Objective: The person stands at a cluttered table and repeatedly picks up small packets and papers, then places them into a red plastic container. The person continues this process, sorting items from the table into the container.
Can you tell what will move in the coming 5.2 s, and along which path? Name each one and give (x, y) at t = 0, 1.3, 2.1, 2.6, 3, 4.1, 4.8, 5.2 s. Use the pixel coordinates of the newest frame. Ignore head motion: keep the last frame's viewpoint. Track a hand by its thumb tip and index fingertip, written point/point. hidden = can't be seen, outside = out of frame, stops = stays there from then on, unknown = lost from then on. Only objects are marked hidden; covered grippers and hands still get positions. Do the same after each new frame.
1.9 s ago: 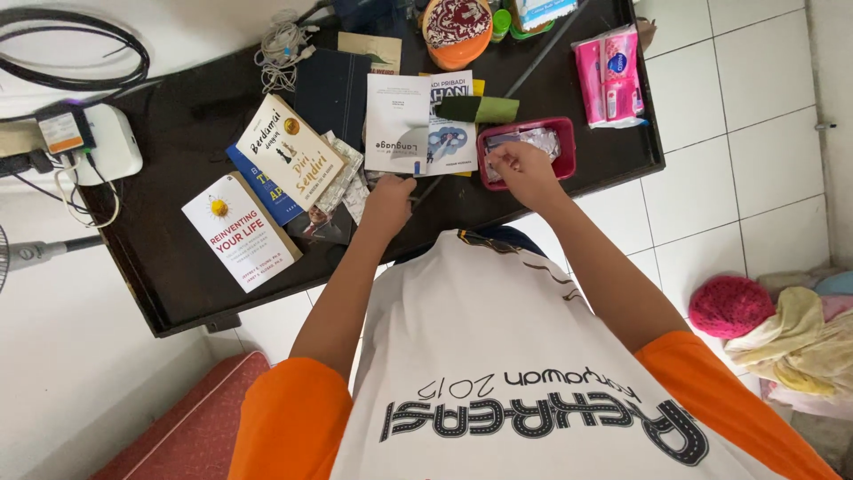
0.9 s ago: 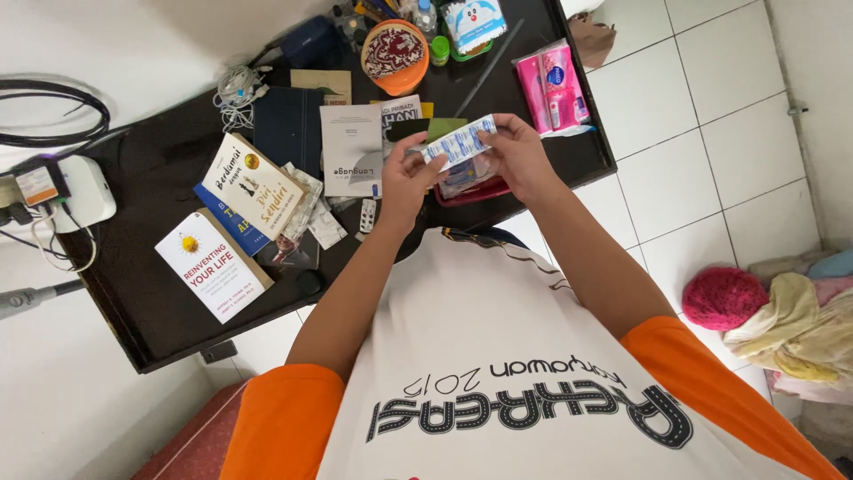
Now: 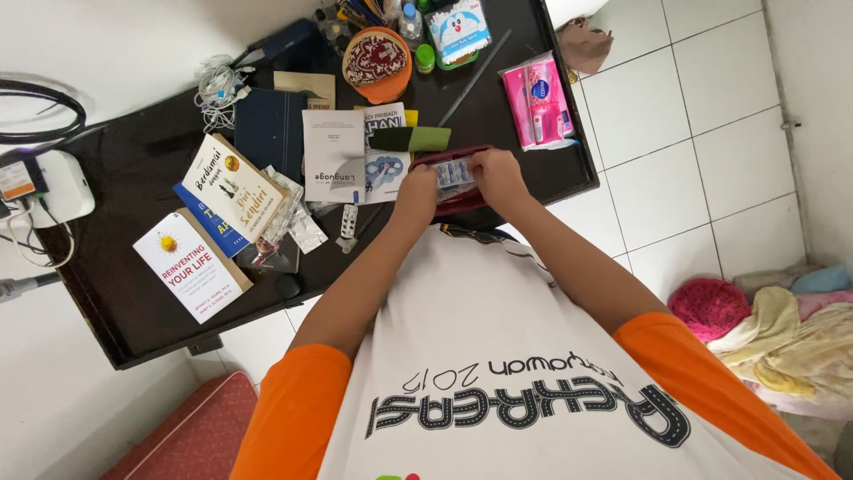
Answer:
small white blister pack with dark pills: (349, 220) (349, 220) (349, 220) (349, 220) (367, 212) (464, 157) (466, 165) (460, 168)
left hand: (434, 189)/(434, 178) (437, 186)/(438, 184) (385, 194)/(384, 190) (370, 224)/(357, 214) (373, 220)/(367, 221) (451, 174)/(452, 151) (444, 184)/(453, 166) (442, 187)/(448, 181)
right hand: (478, 168)/(472, 167) (468, 185)/(476, 183) (467, 161)/(474, 168) (480, 142)/(478, 149) (481, 143)/(477, 148) (468, 158)/(469, 146) (467, 181)/(464, 175) (466, 179)/(458, 172)

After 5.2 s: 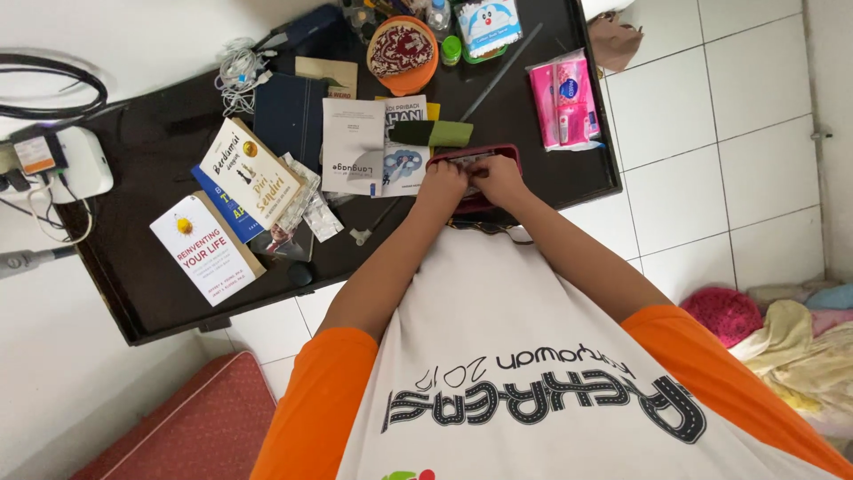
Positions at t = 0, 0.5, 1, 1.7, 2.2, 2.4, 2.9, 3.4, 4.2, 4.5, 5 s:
long orange and silver medicine strip: (321, 219) (321, 219) (321, 219) (323, 210) (328, 200) (327, 198) (331, 199) (341, 207) (460, 177) stops
left hand: (448, 184)/(455, 178) (448, 189)/(453, 187) (455, 185)/(461, 180) (351, 208)/(331, 208) (355, 207)/(328, 195) (351, 207)/(331, 197) (342, 215)/(345, 210) (353, 212)/(355, 222) (431, 164)/(429, 176) (438, 175)/(428, 151) (445, 167)/(442, 172)
right hand: (473, 177)/(465, 170) (472, 178)/(466, 174) (471, 174)/(466, 170) (477, 157)/(474, 152) (477, 165)/(480, 156) (481, 169)/(481, 160) (481, 167)/(483, 159) (477, 162)/(476, 154) (499, 154)/(502, 126) (505, 163)/(500, 159) (492, 171)/(492, 164)

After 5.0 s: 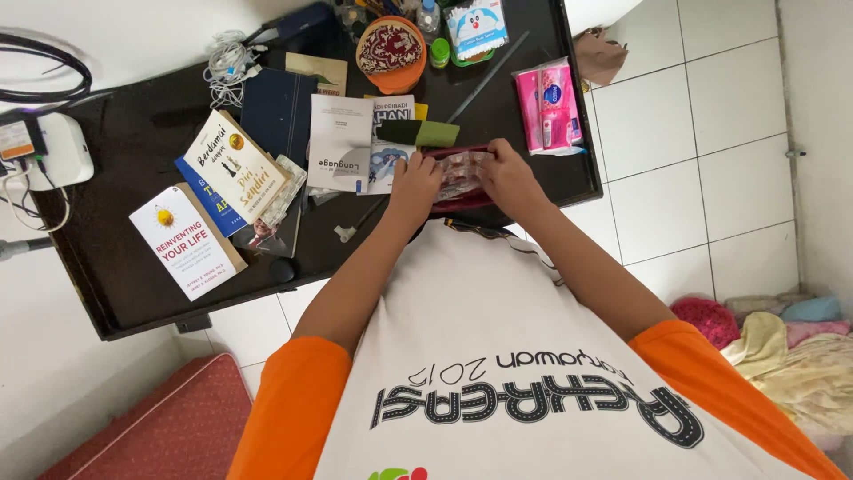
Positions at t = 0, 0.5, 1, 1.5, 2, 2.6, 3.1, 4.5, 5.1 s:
long orange and silver medicine strip: (458, 175) (460, 175) (463, 177) (465, 178) (468, 173) (462, 177) (468, 177) (476, 170) (476, 170)
small white foil pill packet: hidden hidden hidden hidden hidden hidden hidden (298, 187) (349, 188)
left hand: (438, 170)/(434, 174) (427, 174)/(436, 188) (439, 190)/(444, 189) (436, 193)/(442, 190) (441, 192)/(447, 187) (441, 194)/(447, 190) (449, 187)/(453, 187) (306, 205)/(309, 202) (340, 202)/(345, 198)
right hand: (483, 174)/(484, 168) (491, 185)/(486, 179) (488, 185)/(486, 185) (482, 185)/(483, 184) (486, 190)/(485, 198) (486, 188)/(484, 193) (489, 186)/(491, 193) (430, 180)/(423, 176) (358, 195)/(360, 174)

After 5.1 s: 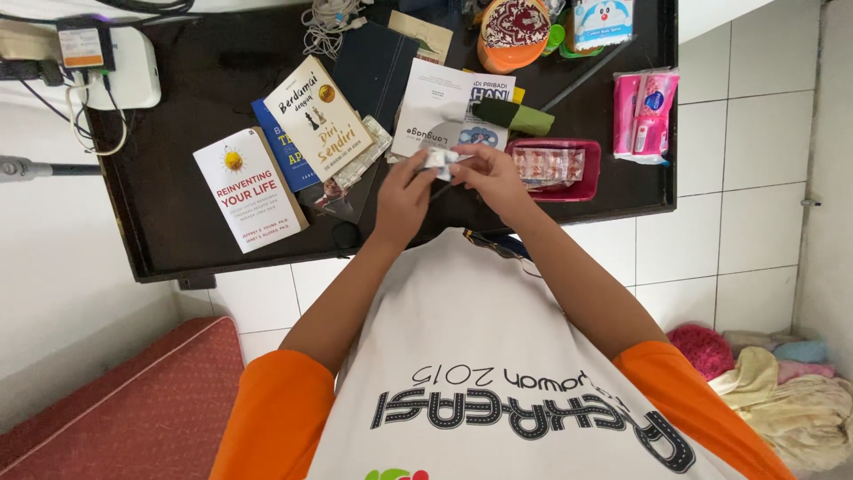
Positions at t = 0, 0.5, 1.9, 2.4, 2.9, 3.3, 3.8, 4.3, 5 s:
small white foil pill packet: (441, 161) (492, 160) (526, 165) (523, 167) (524, 164) (522, 165) (517, 168) (519, 169) hidden
left hand: (428, 175)/(436, 171) (488, 170)/(489, 151) (498, 174)/(503, 185) (493, 181)/(500, 186) (495, 185)/(500, 183) (497, 185)/(499, 185) (496, 185)/(497, 185) (504, 180)/(506, 181) (370, 165)/(372, 166)
right hand: (450, 171)/(452, 149) (498, 166)/(498, 148) (554, 172)/(547, 173) (557, 175)/(550, 172) (542, 182)/(537, 177) (541, 179)/(539, 172) (541, 175)/(539, 179) (526, 173)/(533, 176) (567, 136)/(557, 137)

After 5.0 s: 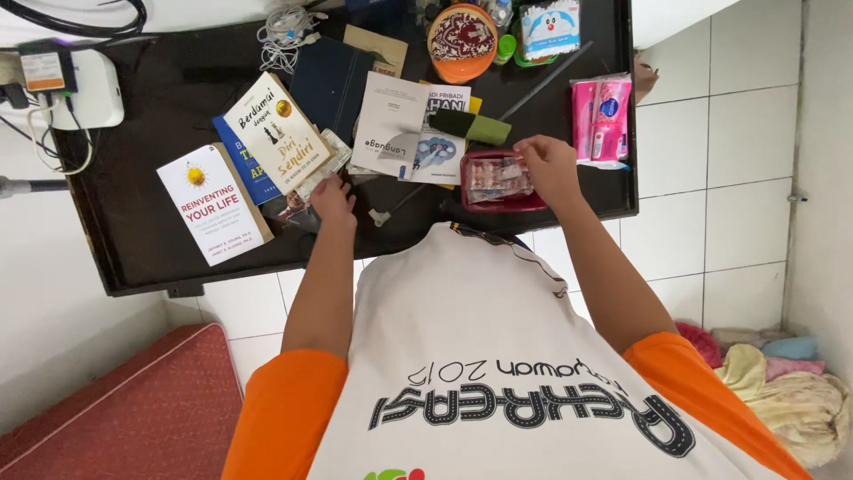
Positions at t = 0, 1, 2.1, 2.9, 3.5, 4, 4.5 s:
pale green and silver blister pack: (328, 160) (345, 169) (510, 151) (500, 175) (499, 177) stops
left hand: (339, 180)/(341, 181) (346, 184)/(325, 196) (473, 162)/(470, 161) (464, 193)/(471, 170) (460, 172)/(466, 184) (451, 183)/(460, 187) (443, 198)/(458, 197)
right hand: (522, 149)/(513, 150) (520, 155)/(510, 151) (523, 148)/(530, 133) (516, 179)/(512, 169) (516, 183)/(510, 179) (514, 182)/(511, 177) (510, 197)/(510, 200)

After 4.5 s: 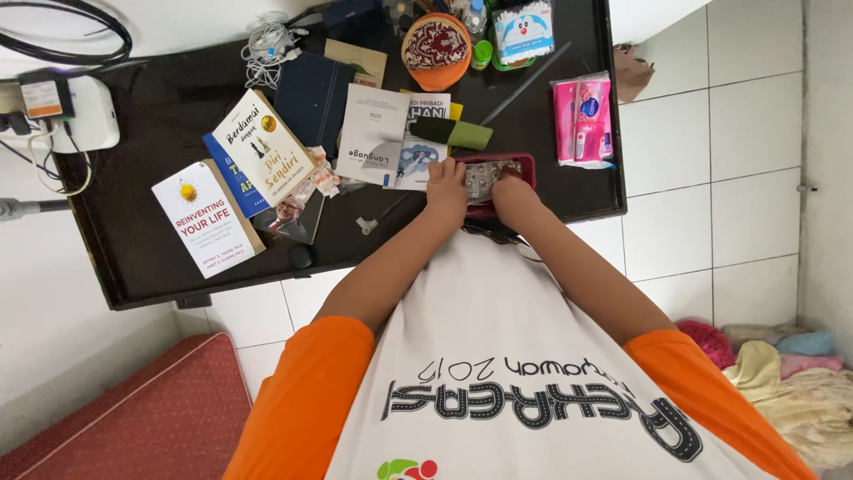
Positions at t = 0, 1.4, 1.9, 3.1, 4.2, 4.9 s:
short orange and white medicine strip: (321, 173) (319, 170) (350, 169) (508, 181) (500, 184) (493, 190)
left hand: (440, 201)/(455, 200) (344, 184)/(341, 183) (364, 170)/(369, 176) (471, 188)/(470, 195) (472, 198)/(478, 191) (479, 202)/(482, 193)
right hand: (508, 198)/(508, 200) (495, 172)/(488, 166) (484, 169)/(476, 166) (529, 171)/(531, 164) (509, 200)/(506, 192) (506, 197)/(509, 190)

